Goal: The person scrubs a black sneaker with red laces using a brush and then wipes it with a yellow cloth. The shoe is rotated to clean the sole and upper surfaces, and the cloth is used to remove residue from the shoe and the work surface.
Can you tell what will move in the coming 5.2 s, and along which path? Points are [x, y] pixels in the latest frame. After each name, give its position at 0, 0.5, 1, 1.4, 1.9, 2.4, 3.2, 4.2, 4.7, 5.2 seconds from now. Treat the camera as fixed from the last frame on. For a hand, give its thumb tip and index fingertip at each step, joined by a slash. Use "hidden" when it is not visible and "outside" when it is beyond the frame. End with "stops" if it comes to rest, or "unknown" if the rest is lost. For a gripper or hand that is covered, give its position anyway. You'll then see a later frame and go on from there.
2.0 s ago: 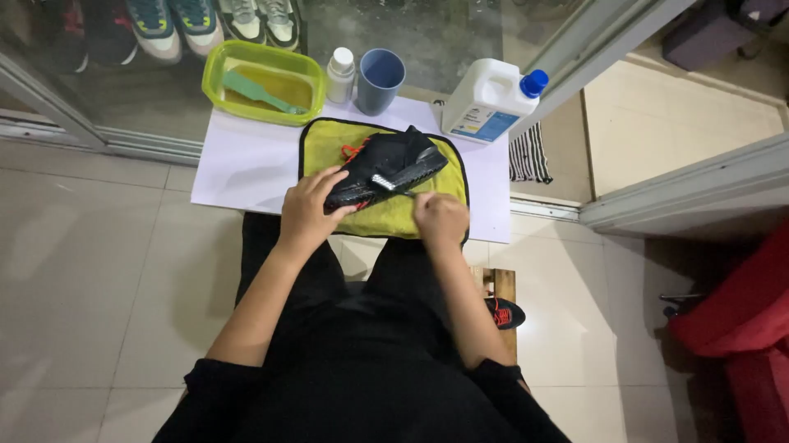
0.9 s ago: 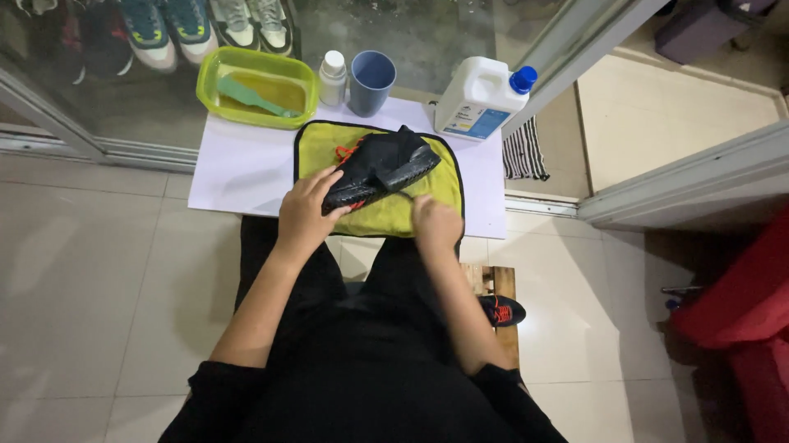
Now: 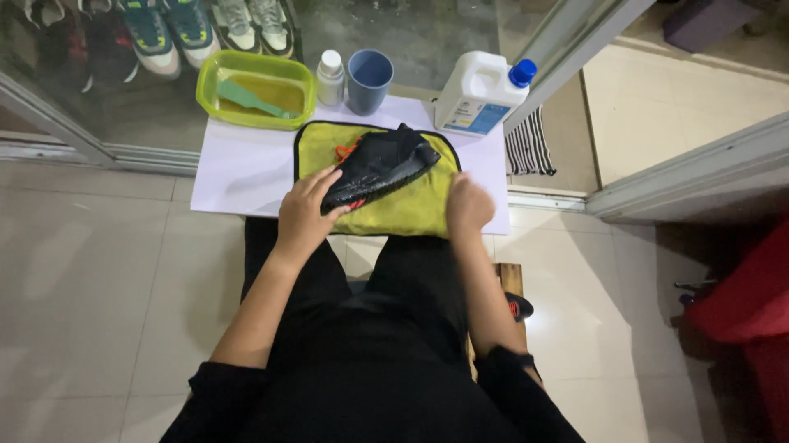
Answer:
black sneaker with red laces: [380, 167] [380, 170] [378, 168] [379, 167] [381, 168] [373, 173] [374, 171] [369, 172] [367, 175] [362, 191]
small black brush: [441, 167] [452, 156] [471, 161] [389, 198] [432, 172] [459, 170] [451, 181] [409, 169] [384, 156] [368, 171]
left hand: [347, 209]/[342, 174] [348, 211]/[342, 174] [347, 210]/[340, 173] [350, 211]/[342, 174] [351, 215]/[346, 177] [340, 216]/[322, 189] [329, 188]/[330, 190] [348, 212]/[313, 178] [346, 204]/[319, 182] [342, 205]/[328, 174]
right hand: [465, 175]/[462, 195] [474, 171]/[470, 191] [489, 178]/[471, 197] [404, 219]/[406, 230] [439, 189]/[441, 205] [462, 193]/[450, 205] [451, 209]/[448, 198] [426, 166]/[431, 196] [414, 157]/[417, 171] [385, 156]/[396, 168]

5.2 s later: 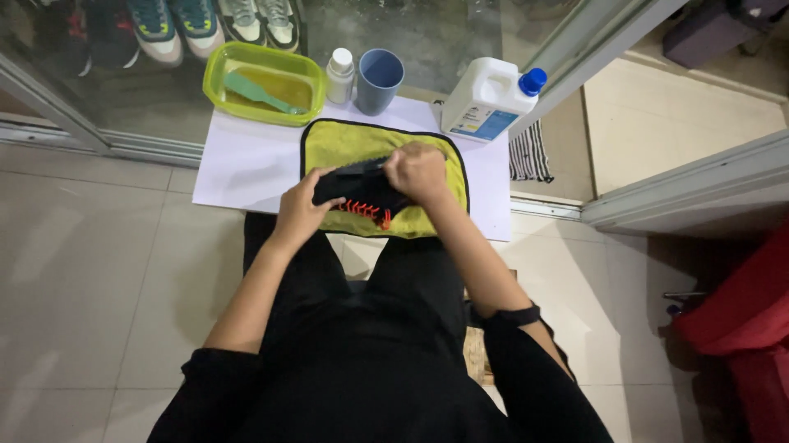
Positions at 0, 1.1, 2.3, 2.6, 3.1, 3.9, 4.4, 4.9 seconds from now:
small black brush: [375, 170] [446, 169] [338, 175] [343, 166] [326, 187] [328, 174] [309, 179] [327, 160]
left hand: [348, 203]/[335, 170] [349, 199]/[340, 165] [347, 199]/[332, 170] [347, 199]/[330, 173] [338, 203]/[326, 182] [340, 206]/[323, 192] [340, 204]/[324, 185] [340, 201]/[324, 184]
right hand: [394, 155]/[403, 168] [469, 160]/[476, 179] [342, 160]/[357, 162] [363, 153]/[378, 158] [335, 168]/[349, 172] [336, 160]/[356, 163] [316, 152]/[340, 155] [338, 142]/[361, 137]

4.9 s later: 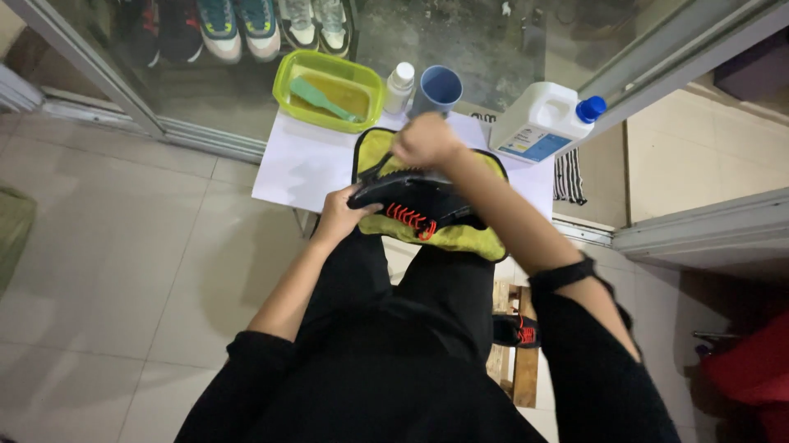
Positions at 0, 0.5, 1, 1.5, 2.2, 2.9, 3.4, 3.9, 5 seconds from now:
black sneaker with red laces: [418, 202] [425, 199] [428, 197] [426, 200] [429, 199] [430, 199] stops
small black brush: [378, 166] [412, 155] [424, 158] [428, 164] [447, 161] [460, 171] [449, 166] [469, 177] [404, 171]
left hand: [388, 207]/[375, 189] [388, 205]/[378, 183] [390, 203]/[379, 183] [392, 204]/[380, 183] [390, 203]/[378, 184] [391, 203]/[380, 185] [390, 202]/[381, 185] [420, 204]/[400, 158] [413, 195]/[380, 135]
right hand: [392, 150]/[414, 147] [426, 132]/[449, 135] [442, 136]/[466, 146] [449, 147]/[463, 159] [470, 149]/[486, 158] [482, 161]/[493, 172] [471, 156]/[482, 165] [487, 171]/[497, 181] [418, 153]/[430, 164]

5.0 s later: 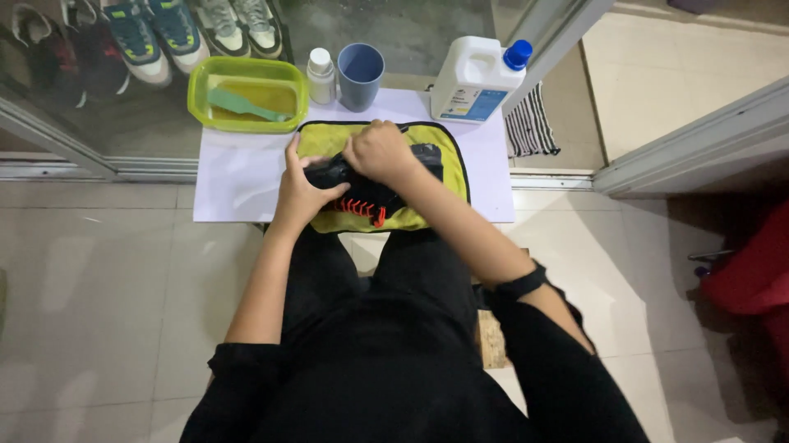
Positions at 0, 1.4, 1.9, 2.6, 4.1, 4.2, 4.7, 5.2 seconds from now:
black sneaker with red laces: [372, 188] [379, 182] [383, 179] [382, 181] [382, 182] [378, 180] [386, 177] [379, 181]
small black brush: [337, 164] [381, 154] [432, 143] [442, 148] [436, 147] [427, 155] [361, 167] [406, 160]
left hand: [348, 188]/[297, 133] [349, 187]/[335, 158] [367, 180]/[344, 150] stops
right hand: [346, 143]/[362, 150] [405, 135]/[415, 146] [452, 154]/[454, 164] [454, 167]/[452, 172] [442, 178]/[445, 151] [430, 187]/[434, 159] [376, 204]/[369, 176] [407, 203]/[410, 168]

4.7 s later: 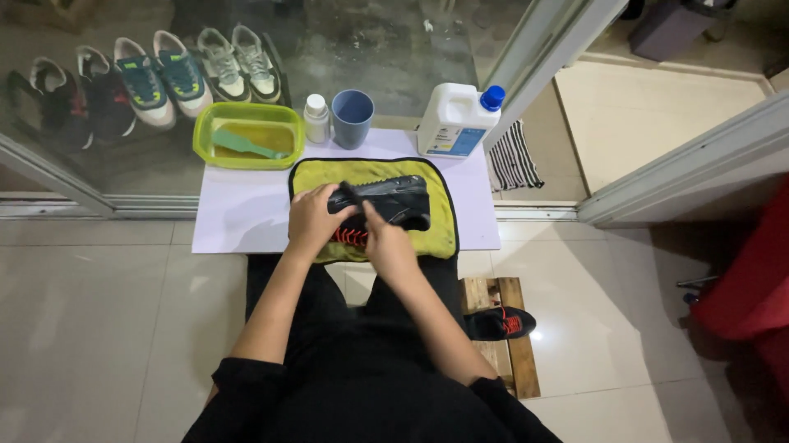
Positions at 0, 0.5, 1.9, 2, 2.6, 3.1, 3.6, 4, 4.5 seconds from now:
small black brush: [355, 197] [397, 190] [422, 187] [386, 198] [408, 189] [416, 186] [388, 196] [397, 194] [402, 196]
right hand: [369, 231]/[363, 205] [398, 230]/[400, 198] [430, 215]/[428, 198] [397, 228]/[393, 202] [413, 220]/[414, 197] [421, 214]/[422, 196] [399, 225]/[396, 203] [410, 223]/[407, 200] [410, 222]/[408, 204]

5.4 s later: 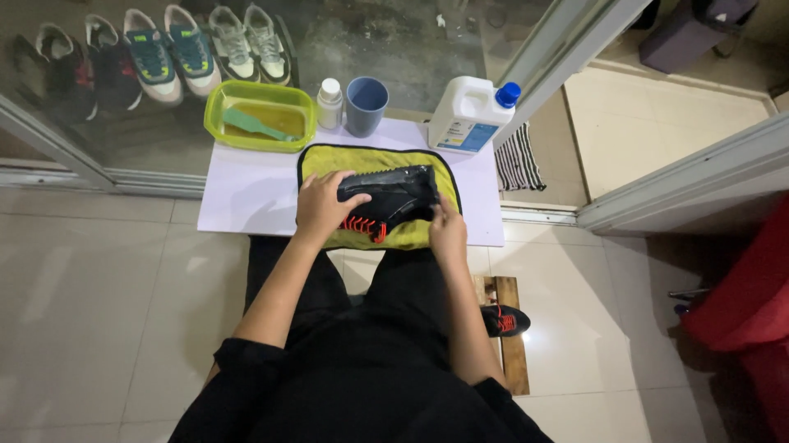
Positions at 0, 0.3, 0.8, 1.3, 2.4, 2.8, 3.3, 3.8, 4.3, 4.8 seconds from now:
black sneaker with red laces: [381, 198] [382, 200] [380, 198] [374, 197] [385, 190] [383, 191] [377, 193] [368, 198] [369, 196] [395, 185]
small black brush: [434, 187] [441, 186] [430, 176] [398, 183] [386, 182] [398, 183] [418, 177] [449, 190] [437, 197] [457, 192]
left hand: [369, 199]/[355, 173] [369, 200]/[355, 174] [368, 200]/[354, 173] [349, 210]/[328, 183] [377, 196]/[363, 167] [364, 200]/[353, 172] [351, 204]/[340, 179] [325, 202]/[308, 184] [332, 182]/[306, 185] [385, 218]/[361, 164]
right hand: [438, 210]/[438, 195] [448, 208]/[448, 195] [435, 202]/[434, 186] [405, 219]/[406, 190] [402, 226]/[399, 194] [413, 228]/[409, 191] [425, 211]/[420, 185] [453, 214]/[455, 201] [442, 220]/[445, 205] [459, 215]/[462, 197]

